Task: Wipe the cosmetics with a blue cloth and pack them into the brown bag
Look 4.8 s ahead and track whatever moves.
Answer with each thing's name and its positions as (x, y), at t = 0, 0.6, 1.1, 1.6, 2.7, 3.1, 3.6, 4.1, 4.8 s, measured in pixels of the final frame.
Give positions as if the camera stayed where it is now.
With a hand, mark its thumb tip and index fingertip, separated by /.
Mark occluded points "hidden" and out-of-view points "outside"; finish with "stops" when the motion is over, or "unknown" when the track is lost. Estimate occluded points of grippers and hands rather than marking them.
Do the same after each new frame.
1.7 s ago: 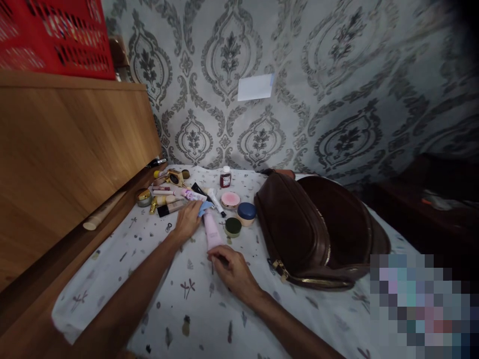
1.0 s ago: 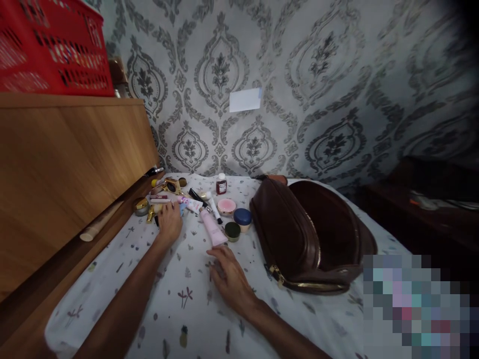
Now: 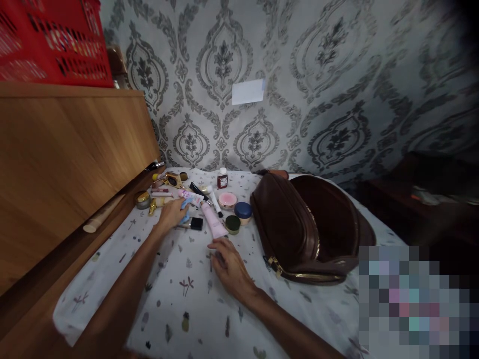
blue cloth: (186, 211) (202, 219) (194, 209) hidden (223, 224) (224, 225) (236, 221) (221, 230) (203, 235)
foundation bottle with black cap: (191, 222) (193, 237) (192, 234) hidden (215, 251) stops
long pale pink tube: (213, 221) (217, 228) (209, 209) (194, 212) stops
left hand: (187, 205)/(186, 205) (198, 223)/(209, 214) (198, 211)/(195, 204) unknown
right hand: (215, 256)/(206, 248) (213, 259)/(206, 249) (211, 259)/(206, 248) (212, 258)/(207, 247) (212, 257)/(209, 244) (214, 258)/(209, 243) (214, 258)/(209, 243) (217, 261)/(217, 243) (220, 261)/(219, 249)

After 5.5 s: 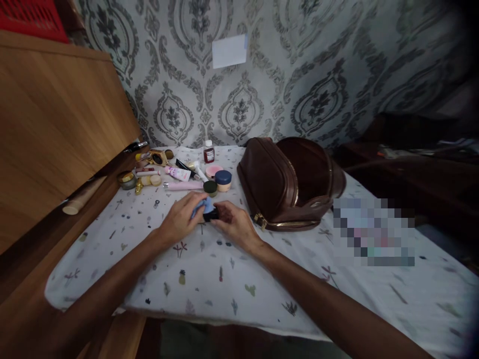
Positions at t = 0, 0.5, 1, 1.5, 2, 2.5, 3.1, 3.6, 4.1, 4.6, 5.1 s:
blue cloth: (205, 206) (189, 216) (179, 221) (209, 213) (178, 225) (206, 215) (187, 222) (209, 199) (206, 202) (202, 202) (201, 202)
foundation bottle with black cap: (207, 213) (205, 215) (201, 219) (211, 217) (198, 220) (210, 216) (206, 212) (223, 214) (225, 213) (220, 214) (219, 213)
left hand: (203, 207)/(210, 199) (187, 217)/(193, 213) (179, 221)/(184, 217) (207, 217)/(211, 214) (180, 227)/(183, 225) (203, 218)/(207, 215) (195, 226)/(194, 211) (217, 199)/(214, 197) (214, 196)/(214, 191) (209, 195)/(206, 202) (210, 195)/(201, 204)
right hand: (211, 220)/(211, 208) (211, 222)/(212, 214) (211, 216)/(212, 212) (210, 224)/(212, 205) (209, 221)/(210, 209) (211, 226)/(209, 205) (214, 210)/(215, 204) (223, 204)/(222, 196) (219, 205)/(215, 208) (212, 218)/(209, 213) (214, 217)/(208, 212)

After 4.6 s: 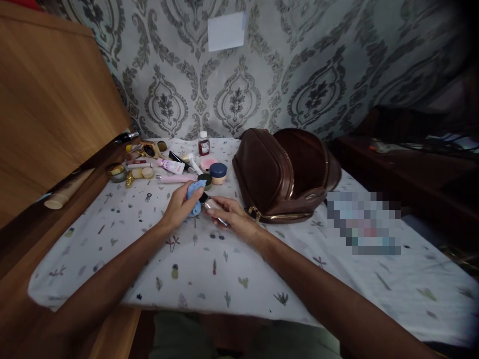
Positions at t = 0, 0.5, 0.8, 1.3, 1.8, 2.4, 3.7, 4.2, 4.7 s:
blue cloth: (195, 195) (194, 195) (196, 199) (196, 193) (230, 217) (197, 191) (202, 204) (200, 212) (205, 208)
foundation bottle with black cap: (213, 207) (213, 207) (212, 209) (218, 202) (220, 194) (218, 204) (216, 195) stops
left hand: (203, 188)/(199, 195) (203, 188)/(194, 197) (206, 192)/(197, 201) (192, 183)/(193, 182) (231, 223)/(230, 217) (200, 194)/(204, 187) (213, 209)/(209, 189) (214, 217)/(212, 203) (217, 214)/(222, 202)
right hand: (206, 212)/(203, 206) (207, 210)/(202, 205) (206, 213)/(202, 196) (217, 195)/(211, 198) (221, 192)/(217, 195) (218, 193)/(213, 197) (219, 195)/(224, 179) (214, 203)/(220, 186) (215, 203)/(220, 186)

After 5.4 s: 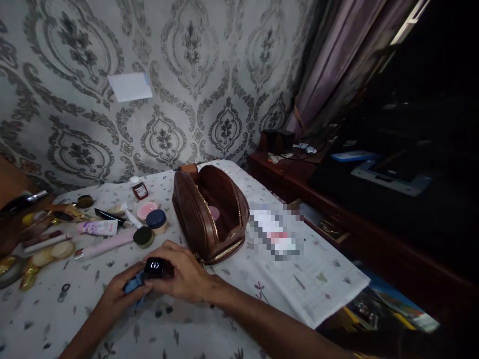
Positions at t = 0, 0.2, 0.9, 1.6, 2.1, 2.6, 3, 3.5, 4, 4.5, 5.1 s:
blue cloth: (134, 285) (134, 287) (164, 271) (228, 258) (223, 257) (224, 257) (224, 258) (224, 258) (220, 258) (186, 232) hidden
foundation bottle with black cap: (155, 270) (154, 273) (200, 268) (237, 198) hidden hidden hidden hidden hidden hidden hidden
left hand: (150, 282)/(152, 269) (151, 282)/(151, 266) (180, 270)/(175, 251) (203, 261)/(226, 239) (198, 262)/(223, 237) (198, 264)/(223, 237) (197, 262)/(221, 237) (197, 263)/(221, 237) (195, 266)/(220, 241) (172, 235)/(180, 230) (85, 231)/(96, 224)
right hand: (144, 287)/(141, 265) (147, 294)/(142, 273) (190, 279)/(184, 258) (230, 198)/(234, 194) (213, 199)/(208, 187) (216, 199)/(212, 192) (221, 199)/(218, 199) (220, 200)/(218, 201) (222, 203)/(218, 200) (189, 216)/(185, 204) (111, 297)/(99, 302)

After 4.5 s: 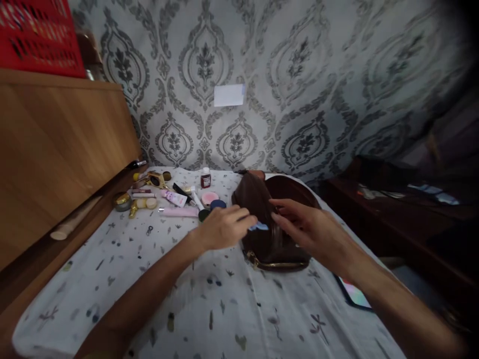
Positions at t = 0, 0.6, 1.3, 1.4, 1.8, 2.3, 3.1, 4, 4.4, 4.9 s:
blue cloth: (258, 226) hidden hidden hidden (158, 192) (156, 234) (184, 225) (180, 234) stops
glittery square gold perfume bottle: (156, 179) (156, 179) (158, 178) (157, 178) (164, 199) (175, 237) (181, 242) (185, 246) (187, 246) (195, 233)
left hand: (245, 224)/(251, 223) (170, 195)/(175, 194) (160, 180)/(165, 177) (159, 180)/(163, 178) (155, 194)/(160, 185) (163, 220)/(168, 219) (183, 219)/(183, 226) (178, 225)/(180, 233) (179, 222)/(181, 231) (183, 225)/(188, 230)
right hand: (272, 213)/(264, 202) (181, 249)/(174, 248) (177, 247)/(168, 246) (177, 248)/(168, 246) (177, 241)/(173, 234) (184, 238)/(187, 224) (173, 253)/(182, 231) (190, 256)/(189, 246) (188, 256)/(187, 234) (199, 240)/(205, 225)

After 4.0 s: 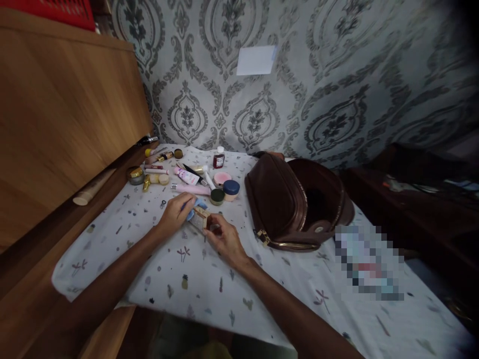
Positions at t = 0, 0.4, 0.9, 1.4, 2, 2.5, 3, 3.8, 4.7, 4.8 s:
glittery square gold perfume bottle: (199, 220) (200, 220) (208, 208) (203, 225) (217, 207) (205, 218) (216, 208) (214, 208) (212, 211) (211, 211)
left hand: (195, 199)/(196, 208) (195, 197)/(196, 206) (198, 200)/(202, 206) (201, 203)/(202, 210) (201, 203)/(209, 199) (199, 200)/(200, 201) (202, 207)/(205, 200) (205, 212)/(206, 195) (199, 209)/(207, 203) (198, 209)/(205, 203)
right hand: (205, 229)/(204, 220) (203, 229)/(202, 209) (215, 215)/(220, 203) (213, 215)/(211, 209) (227, 208)/(227, 208) (214, 217)/(213, 207) (224, 210)/(227, 206) (216, 216)/(224, 203) (208, 225)/(222, 201) (208, 227)/(220, 199)

